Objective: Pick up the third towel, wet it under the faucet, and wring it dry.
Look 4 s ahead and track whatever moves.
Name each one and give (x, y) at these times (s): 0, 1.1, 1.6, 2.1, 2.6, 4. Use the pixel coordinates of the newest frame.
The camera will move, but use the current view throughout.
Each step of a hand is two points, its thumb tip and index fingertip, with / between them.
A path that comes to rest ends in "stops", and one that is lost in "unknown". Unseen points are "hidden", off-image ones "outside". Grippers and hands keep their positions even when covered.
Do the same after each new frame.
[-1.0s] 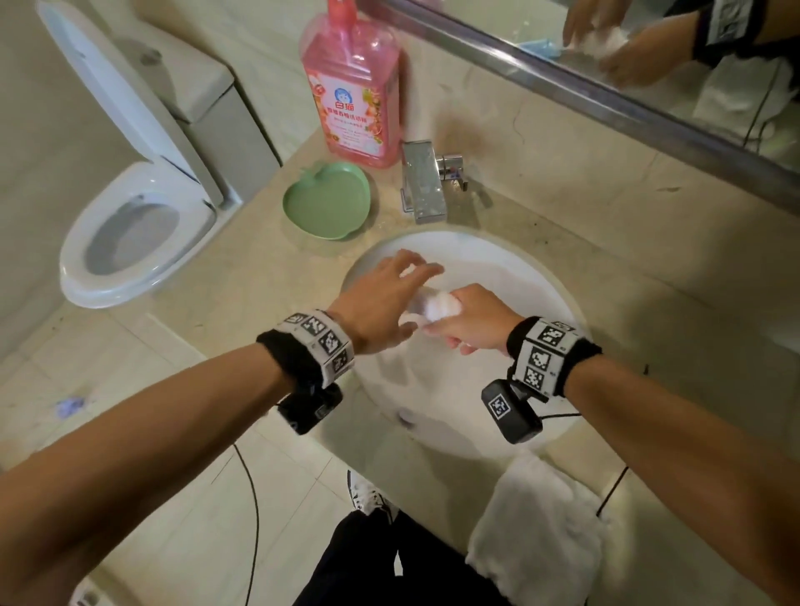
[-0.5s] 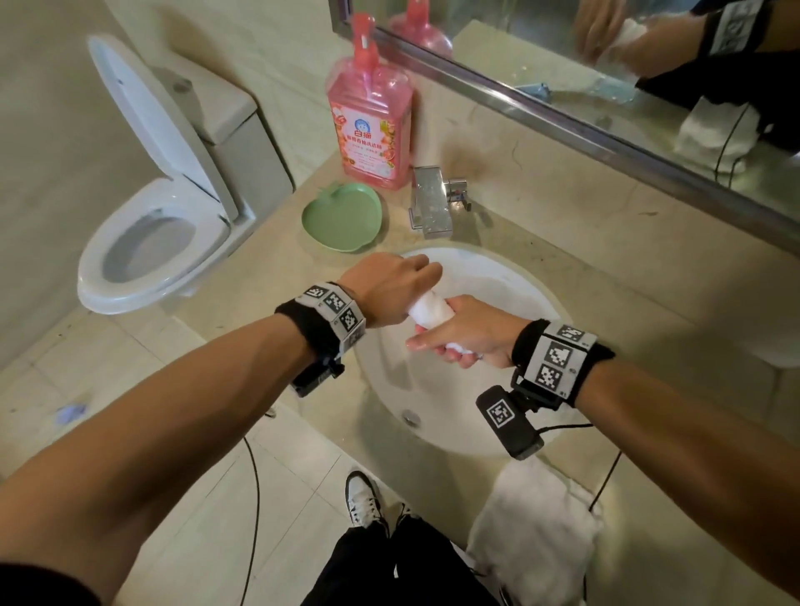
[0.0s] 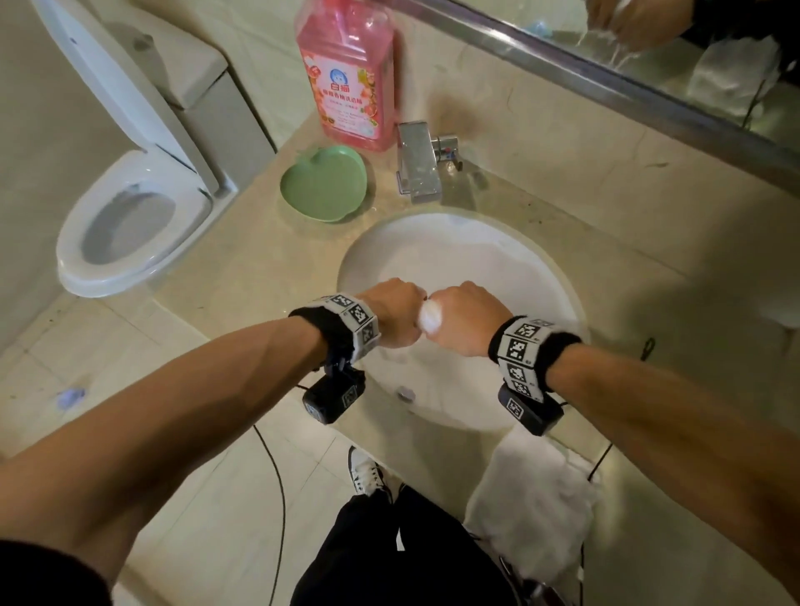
white towel with red flower: (429, 317) (410, 235) (337, 273) (331, 294) (331, 298) (533, 499)
left hand: (413, 325)/(419, 320) (404, 201)/(408, 222) (350, 239)/(363, 254) (330, 259)/(339, 261) (306, 253)/(311, 270) (503, 500)/(518, 434)
right hand: (433, 323)/(440, 327) (390, 242)/(405, 220) (348, 267)/(357, 269) (366, 281)/(368, 276) (356, 278)/(375, 262) (556, 535)/(565, 499)

